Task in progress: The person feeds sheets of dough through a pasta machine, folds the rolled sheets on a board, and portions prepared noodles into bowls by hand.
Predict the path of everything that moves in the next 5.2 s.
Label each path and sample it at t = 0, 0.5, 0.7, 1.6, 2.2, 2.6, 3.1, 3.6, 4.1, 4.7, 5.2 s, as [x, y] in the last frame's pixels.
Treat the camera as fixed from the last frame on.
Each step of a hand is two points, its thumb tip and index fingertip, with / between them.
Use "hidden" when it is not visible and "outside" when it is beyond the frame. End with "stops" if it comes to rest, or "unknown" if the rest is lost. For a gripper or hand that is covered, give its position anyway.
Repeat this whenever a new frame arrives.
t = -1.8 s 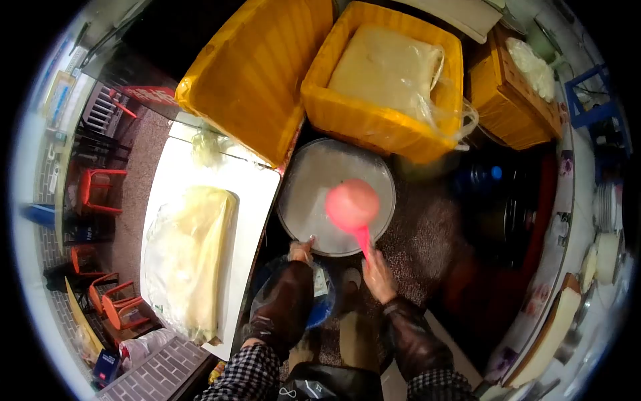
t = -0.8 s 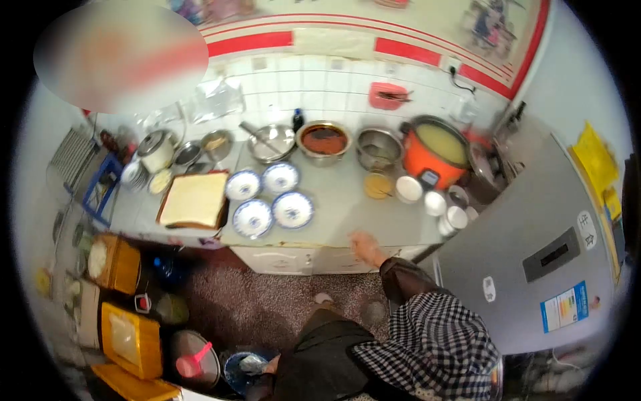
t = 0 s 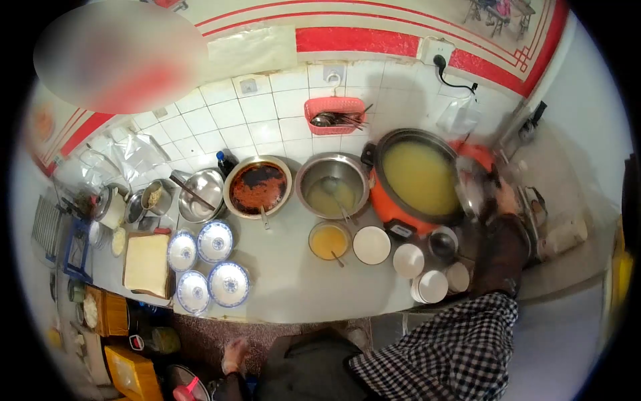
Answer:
rice cooker lid: [474, 187] [415, 164] [400, 171] [406, 167] stops
left hand: [242, 341]/[243, 339] [235, 318]/[236, 313] [211, 335]/[212, 331] [138, 317]/[139, 315] [141, 282]/[145, 279] [149, 288]/[150, 282] [152, 277]/[155, 278] [153, 280]/[156, 278] [153, 279]/[156, 276] [156, 272]/[157, 271] [150, 276]/[152, 270]
right hand: [497, 189]/[499, 183] [437, 165]/[440, 152] [383, 172]/[395, 156] [159, 306]/[157, 301] [155, 286]/[160, 285] [151, 280]/[154, 279] [140, 279]/[147, 278] [143, 279]/[148, 281] [139, 278]/[145, 281] [161, 287]/[166, 286] [156, 264]/[162, 264]

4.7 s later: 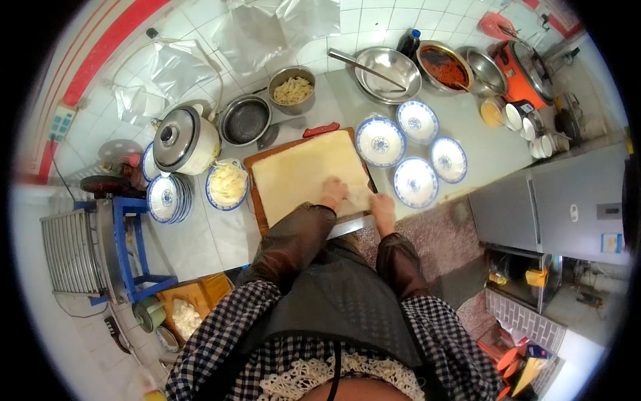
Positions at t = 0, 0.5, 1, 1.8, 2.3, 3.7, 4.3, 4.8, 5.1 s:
thin dough sheet: [311, 176] [308, 178] [311, 178] [203, 230] [85, 298] [54, 269] [61, 269] [67, 267] [67, 268]
left hand: [344, 185]/[340, 184] [335, 196]/[331, 187] [311, 173]/[308, 160] [133, 234]/[132, 226] [64, 305]/[60, 297] unknown
right hand: [368, 200]/[372, 196] [340, 174]/[345, 172] [344, 164]/[343, 157] [142, 248]/[112, 221] [57, 281]/[47, 267] unknown

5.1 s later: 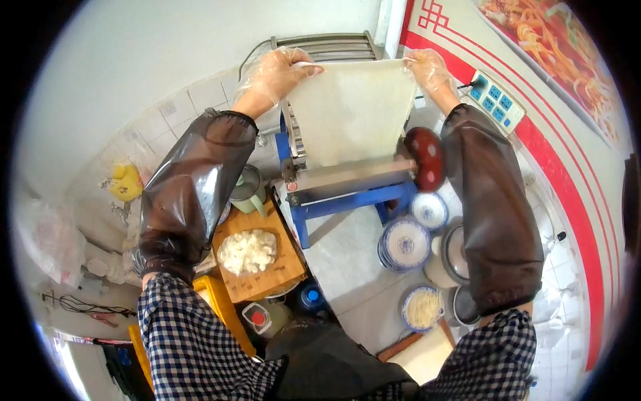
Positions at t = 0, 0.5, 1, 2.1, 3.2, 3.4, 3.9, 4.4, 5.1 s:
thin dough sheet: [353, 112] [355, 126] [352, 137] [347, 157] hidden hidden hidden hidden hidden
bunch of cut noodles: hidden hidden hidden hidden [364, 238] [405, 241] stops
left hand: [321, 72]/[311, 70] [326, 96]/[315, 94] [324, 121]/[315, 120] [321, 200]/[320, 189] [349, 218]/[372, 223] [400, 226]/[405, 228] [332, 219]/[325, 215] [369, 220]/[365, 217] [422, 254]/[428, 240]
right hand: [405, 60]/[406, 58] [403, 81]/[404, 79] [394, 98]/[395, 98] [398, 172]/[397, 171] [370, 250]/[374, 242] [404, 243]/[409, 236] [421, 279]/[424, 271] [421, 300]/[424, 294] [428, 384]/[433, 382]

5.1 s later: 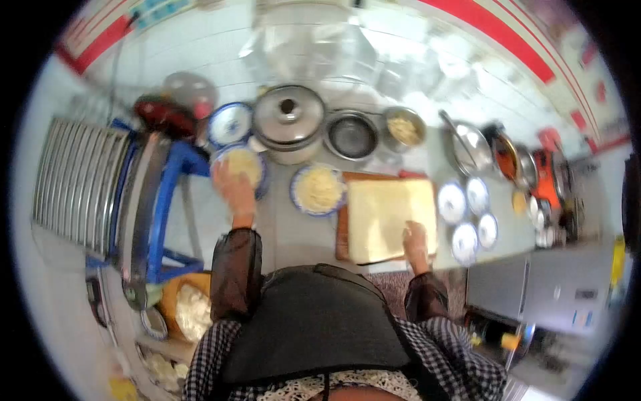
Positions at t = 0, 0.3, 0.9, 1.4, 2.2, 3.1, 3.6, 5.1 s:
thin dough sheet: [391, 219] [391, 219] [391, 219] [398, 212] [397, 211] [385, 218] [395, 226] [89, 205]
left hand: [245, 172]/[233, 159] [393, 226]/[396, 221] [433, 243]/[428, 240] [426, 235]/[424, 237] [427, 233]/[424, 231] [358, 177]/[360, 182] [384, 227]/[387, 208] unknown
right hand: [403, 231]/[406, 225] [432, 243]/[434, 242] [445, 239]/[440, 240] [440, 243]/[440, 242] [437, 241]/[437, 243] [426, 225]/[427, 220] [430, 204]/[427, 198] [64, 147]/[70, 138]

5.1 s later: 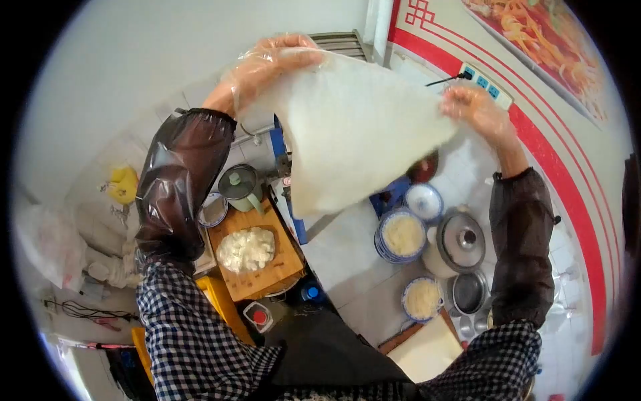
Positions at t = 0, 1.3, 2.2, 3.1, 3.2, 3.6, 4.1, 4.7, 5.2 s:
thin dough sheet: [356, 128] [344, 105] [344, 127] [348, 145] [353, 146] [346, 165] hidden hidden hidden
bunch of cut noodles: hidden hidden hidden hidden hidden hidden hidden [394, 291] [482, 385]
left hand: [323, 58]/[315, 63] [317, 57]/[310, 59] [321, 100]/[317, 103] [323, 138]/[316, 135] [318, 149]/[312, 143] [327, 211]/[319, 203] [327, 224]/[320, 217] [361, 216]/[361, 206] [358, 246]/[360, 245]
right hand: [440, 111]/[439, 111] [391, 51]/[397, 50] [379, 85]/[388, 87] [373, 120]/[379, 117] [384, 128]/[387, 125] [362, 202]/[364, 196] [341, 209]/[344, 202] [399, 296]/[405, 295] [490, 383]/[498, 380]

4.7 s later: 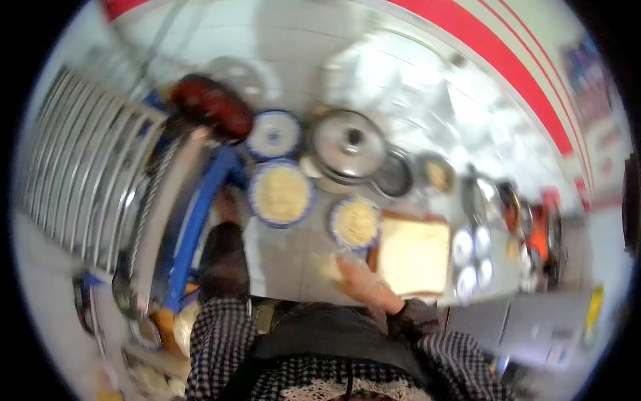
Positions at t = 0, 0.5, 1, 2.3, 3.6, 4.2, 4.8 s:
bunch of cut noodles: [327, 269] [478, 250] [464, 250] stops
left hand: [231, 201]/[222, 193] [254, 244]/[254, 238] [461, 250]/[464, 242] [445, 276]/[442, 273] [443, 279]/[440, 279] [417, 261]/[414, 259] [431, 249]/[427, 244]
right hand: [337, 276]/[340, 265] [485, 244]/[489, 236] [488, 273]/[492, 268] [450, 285]/[449, 282] [452, 284]/[451, 281] [453, 286]/[448, 287] [447, 269]/[445, 268]

